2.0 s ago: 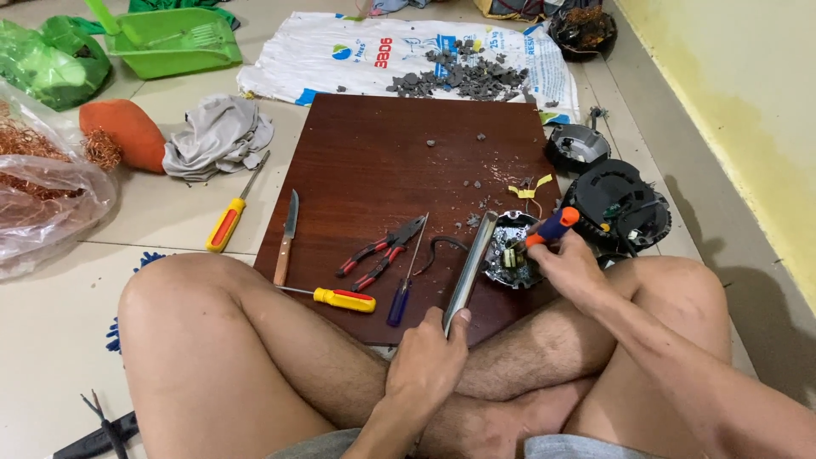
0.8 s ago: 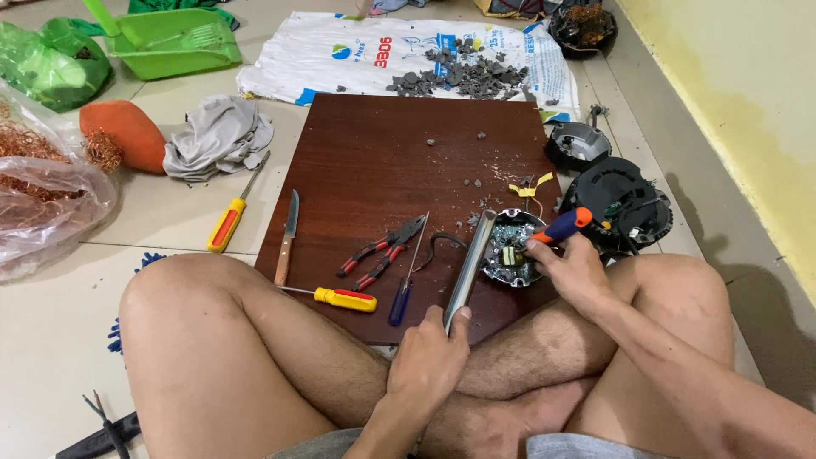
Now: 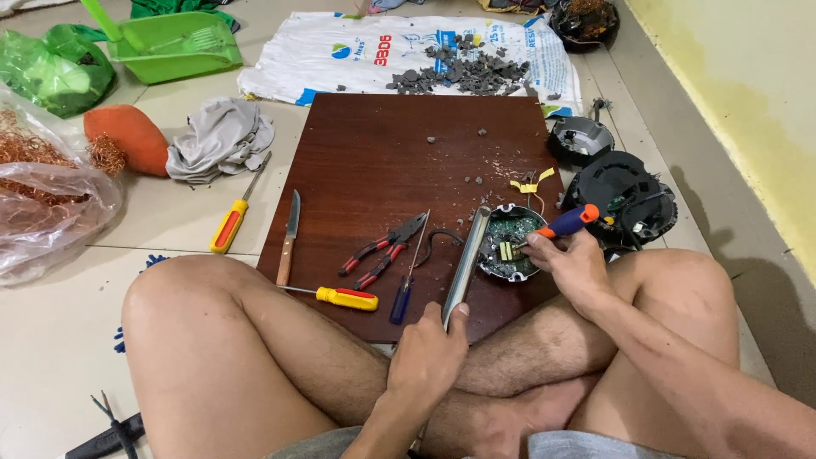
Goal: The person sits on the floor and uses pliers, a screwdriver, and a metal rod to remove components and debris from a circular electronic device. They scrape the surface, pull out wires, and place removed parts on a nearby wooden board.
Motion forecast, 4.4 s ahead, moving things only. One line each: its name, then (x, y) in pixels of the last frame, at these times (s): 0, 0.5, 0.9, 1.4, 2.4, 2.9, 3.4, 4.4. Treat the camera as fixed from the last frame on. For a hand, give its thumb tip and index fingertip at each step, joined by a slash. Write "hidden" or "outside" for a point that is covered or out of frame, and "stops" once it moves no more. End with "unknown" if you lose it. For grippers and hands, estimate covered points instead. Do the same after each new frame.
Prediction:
silver metal rod: (460, 279) (465, 280) (505, 276) (539, 264) (482, 271) (473, 290) (471, 288) (369, 230)
left hand: (457, 308)/(443, 327) (459, 310)/(446, 328) (497, 317)/(475, 327) (533, 300)/(502, 316) (478, 301)/(456, 320) (468, 317)/(450, 331) (464, 315)/(452, 332) (352, 249)/(351, 239)
right hand: (535, 239)/(538, 241) (530, 247)/(540, 246) (534, 253)/(554, 237) (530, 252)/(539, 251) (538, 232)/(548, 232) (542, 231)/(553, 237) (529, 238)/(542, 237) (559, 216)/(560, 234)

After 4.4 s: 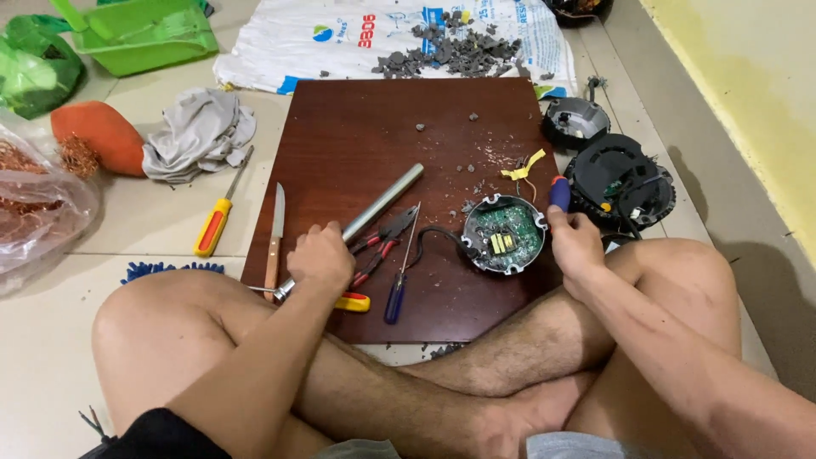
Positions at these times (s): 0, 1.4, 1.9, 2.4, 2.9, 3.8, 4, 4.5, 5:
blue and orange screwdriver: (558, 204) (562, 223) (562, 223) (562, 223) (562, 223) (562, 223) (562, 223) (564, 214) (565, 217)
round housing with green circuit board: (504, 235) (485, 262) (509, 243) (504, 252) (497, 242) (497, 203) (479, 220) (484, 219) (470, 231)
red and black pliers: (381, 245) (381, 245) (381, 245) (382, 243) (450, 274) (403, 242) (376, 254) (375, 265) (375, 265)
thin dark blue screwdriver: (402, 273) (401, 301) (383, 297) (378, 308) stops
left hand: (336, 249)/(335, 238) (414, 294)/(406, 293) (391, 291)/(387, 302) (370, 259)/(350, 252) (445, 300)/(442, 318) (401, 271)/(388, 252) (369, 285)/(359, 247) (467, 271)/(462, 233) (470, 263)/(447, 254)
right hand: (552, 206)/(554, 224) (499, 211)/(507, 216) (547, 206)/(548, 217) (533, 210)/(539, 231) (524, 221)/(536, 214) (507, 215)/(538, 210) (497, 221)/(526, 219) (550, 228)/(575, 232) (566, 242)/(585, 233)

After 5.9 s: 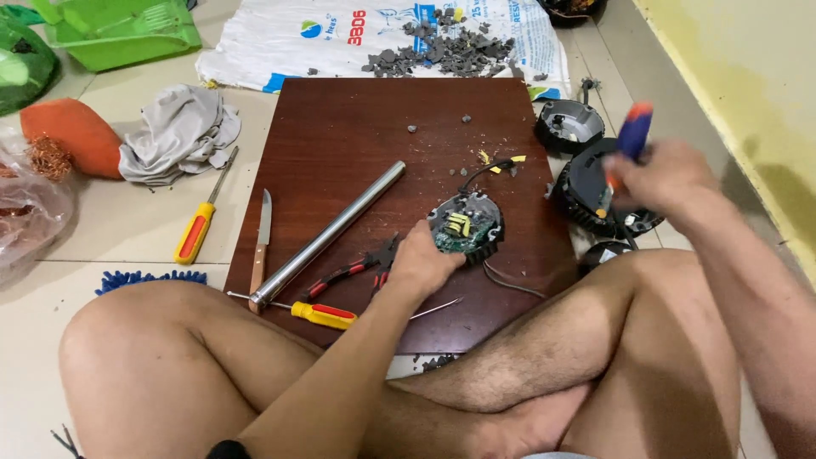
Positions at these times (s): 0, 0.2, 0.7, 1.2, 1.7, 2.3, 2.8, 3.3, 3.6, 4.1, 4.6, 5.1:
silver metal rod: (329, 233) (329, 233) (329, 233) (329, 233) (323, 228) (384, 210) (383, 187) (384, 164) (397, 173) (402, 213) (390, 198) (348, 239)
blue and orange screwdriver: (627, 147) (522, 111) (451, 175) (450, 173) (441, 179) (437, 184) (438, 186) (436, 187) (437, 190) (445, 193) (450, 191) (452, 196)
round housing with green circuit board: (465, 228) (465, 228) (454, 233) (452, 234) (447, 239) stops
left hand: (456, 261)/(433, 237) (464, 256)/(432, 229) (460, 258)/(425, 230) (458, 257)/(425, 230) (311, 251)/(300, 242) (381, 240)/(372, 259) (376, 217)/(363, 236) (382, 198)/(370, 218) (393, 198)/(384, 220) (393, 228)/(383, 245) (384, 221)/(371, 236) (312, 299)/(314, 280)
right hand: (614, 167)/(625, 189) (491, 125)/(502, 127) (436, 194)/(451, 190) (434, 195)/(453, 189) (428, 203)/(450, 192) (428, 208)/(450, 198) (429, 214)/(449, 194) (430, 212)/(449, 194) (434, 215)/(453, 203) (438, 219)/(459, 209) (441, 217)/(462, 202) (460, 215)/(483, 185)

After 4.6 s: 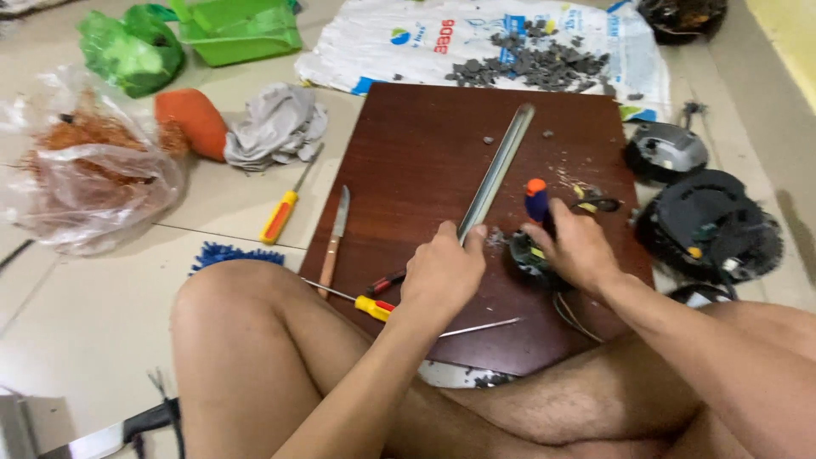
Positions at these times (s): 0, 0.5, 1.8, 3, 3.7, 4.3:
silver metal rod: (479, 208) (428, 242) (444, 235) stops
blue and orange screwdriver: (537, 207) (536, 212) hidden (522, 302) (512, 302) (519, 297)
round housing with green circuit board: (538, 259) (538, 259) (571, 282) (553, 288) stops
left hand: (478, 232)/(457, 244) (391, 296)/(393, 279) (553, 293)/(542, 303) (529, 315)/(507, 318) (515, 305)/(505, 316) (519, 305)/(522, 322)
right hand: (524, 232)/(547, 220) (544, 232)/(570, 203) (585, 240)/(593, 260) (579, 246)/(592, 262) (577, 249)/(587, 260) (572, 250)/(593, 264)

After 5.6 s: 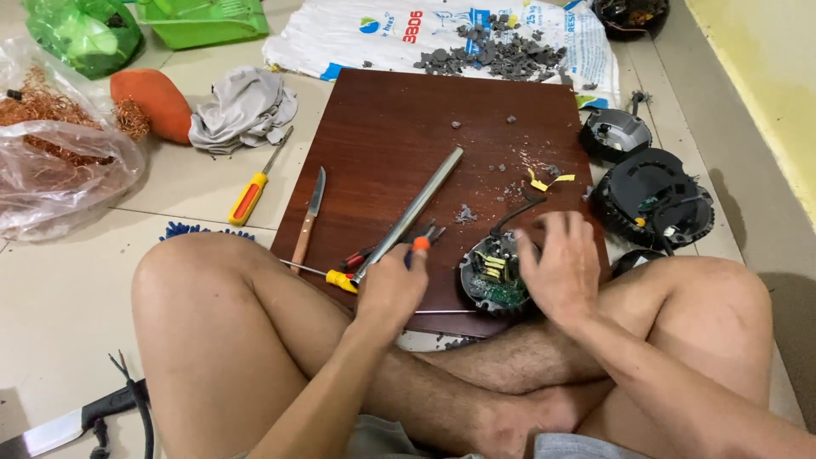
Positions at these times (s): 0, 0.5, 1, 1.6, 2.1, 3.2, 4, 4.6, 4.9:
blue and orange screwdriver: (417, 252) (446, 261) stops
left hand: (421, 253)/(414, 254) (473, 310)/(474, 285) (481, 318)/(478, 305) (475, 326)/(468, 315) (477, 322)/(467, 312) (477, 321)/(467, 301) (489, 325)/(469, 297) (486, 324)/(473, 299) (494, 318)/(474, 297)
right hand: (519, 237)/(540, 224) (478, 260)/(495, 253) (484, 262)/(494, 260) (481, 262)/(493, 261) (482, 261)/(491, 259) (518, 261)/(498, 252) (520, 263)/(516, 255) (510, 264)/(493, 257) (522, 268)/(509, 261)

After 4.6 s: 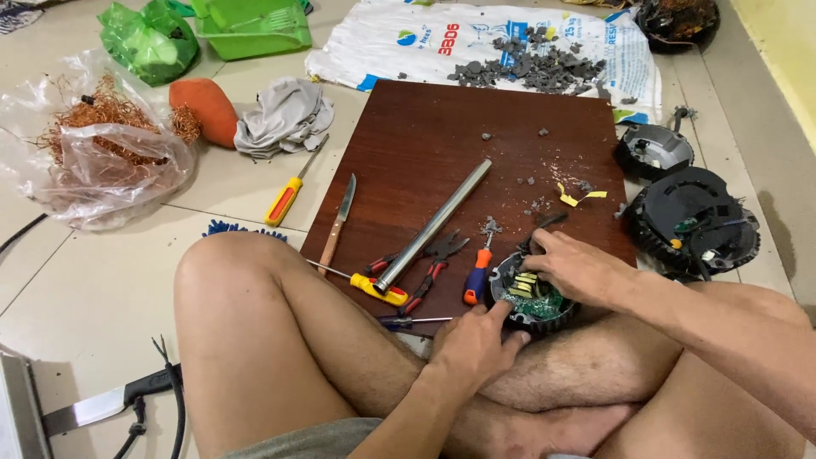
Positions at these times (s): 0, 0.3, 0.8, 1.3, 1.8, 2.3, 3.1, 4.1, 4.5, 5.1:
round housing with green circuit board: (530, 292) (540, 293) (544, 291) (549, 294) (542, 292) (539, 294) (524, 294) (543, 275) (548, 268) (548, 278)
thin dark blue screwdriver: (420, 321) (420, 321) (420, 321) (420, 321) (420, 321) (420, 321) (420, 321) (449, 338) (466, 334) (453, 251)
small yellow taped component piece: hidden hidden hidden hidden hidden (538, 278) (587, 225) (543, 164) stops
left hand: (518, 337)/(505, 310) (527, 332)/(507, 309) (529, 331)/(510, 313) (536, 334)/(518, 309) (531, 335)/(516, 310) (527, 335)/(514, 316) (525, 345)/(501, 326) (435, 322)/(430, 320) (452, 336)/(450, 328) (460, 255)/(464, 255)
right hand: (546, 277)/(528, 269) (558, 283)/(545, 274) (557, 282)/(543, 262) (569, 283)/(566, 274) (555, 273)/(563, 270) (536, 296)/(549, 277) (609, 234)/(598, 218) (574, 270)/(580, 260) (577, 268)/(586, 258) (575, 265)/(576, 247)

